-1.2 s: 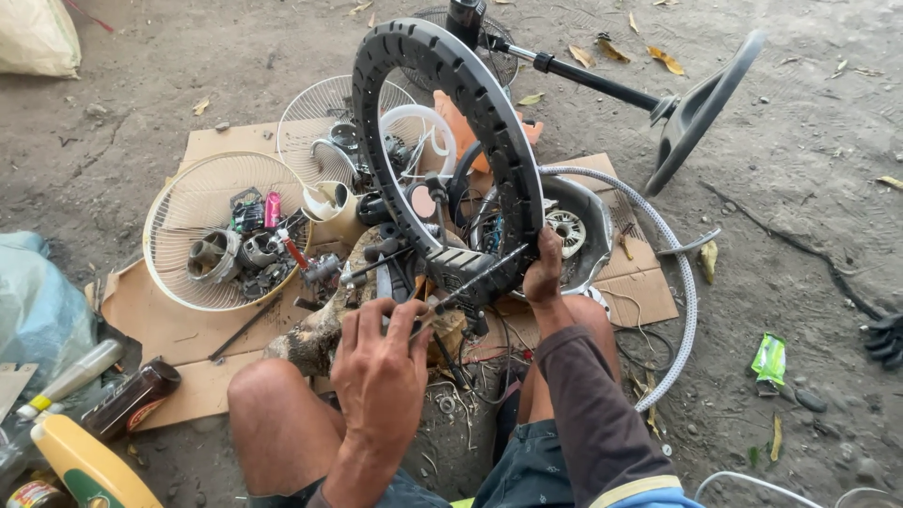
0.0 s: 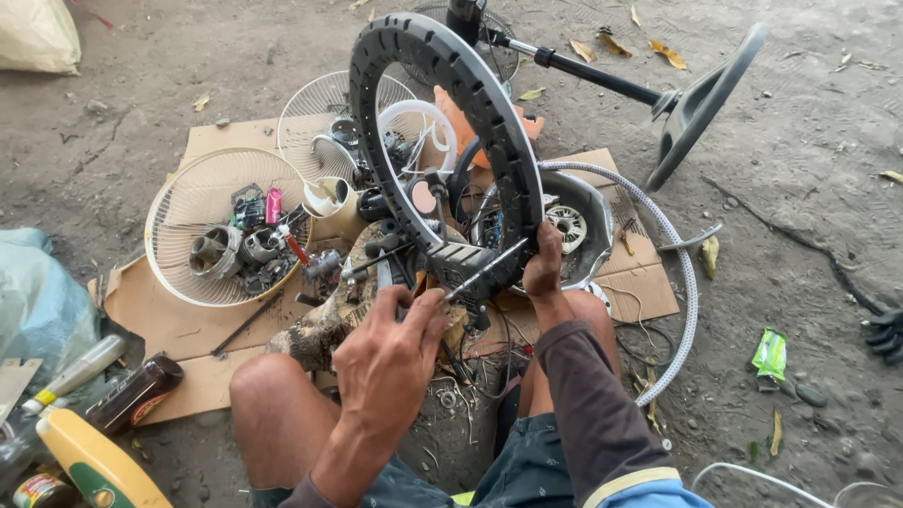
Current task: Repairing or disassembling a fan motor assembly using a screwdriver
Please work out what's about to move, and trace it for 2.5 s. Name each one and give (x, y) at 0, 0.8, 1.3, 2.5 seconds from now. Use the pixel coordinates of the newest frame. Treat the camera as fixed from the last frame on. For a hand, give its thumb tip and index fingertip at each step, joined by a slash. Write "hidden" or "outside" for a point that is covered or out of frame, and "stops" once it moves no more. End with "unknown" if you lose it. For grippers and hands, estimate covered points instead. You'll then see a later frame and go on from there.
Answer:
screwdriver: (460, 288) (426, 291) (466, 281) (444, 304)
left hand: (441, 315)/(435, 293) (404, 322)/(392, 295) (447, 310)/(440, 279) (442, 349)/(423, 350)

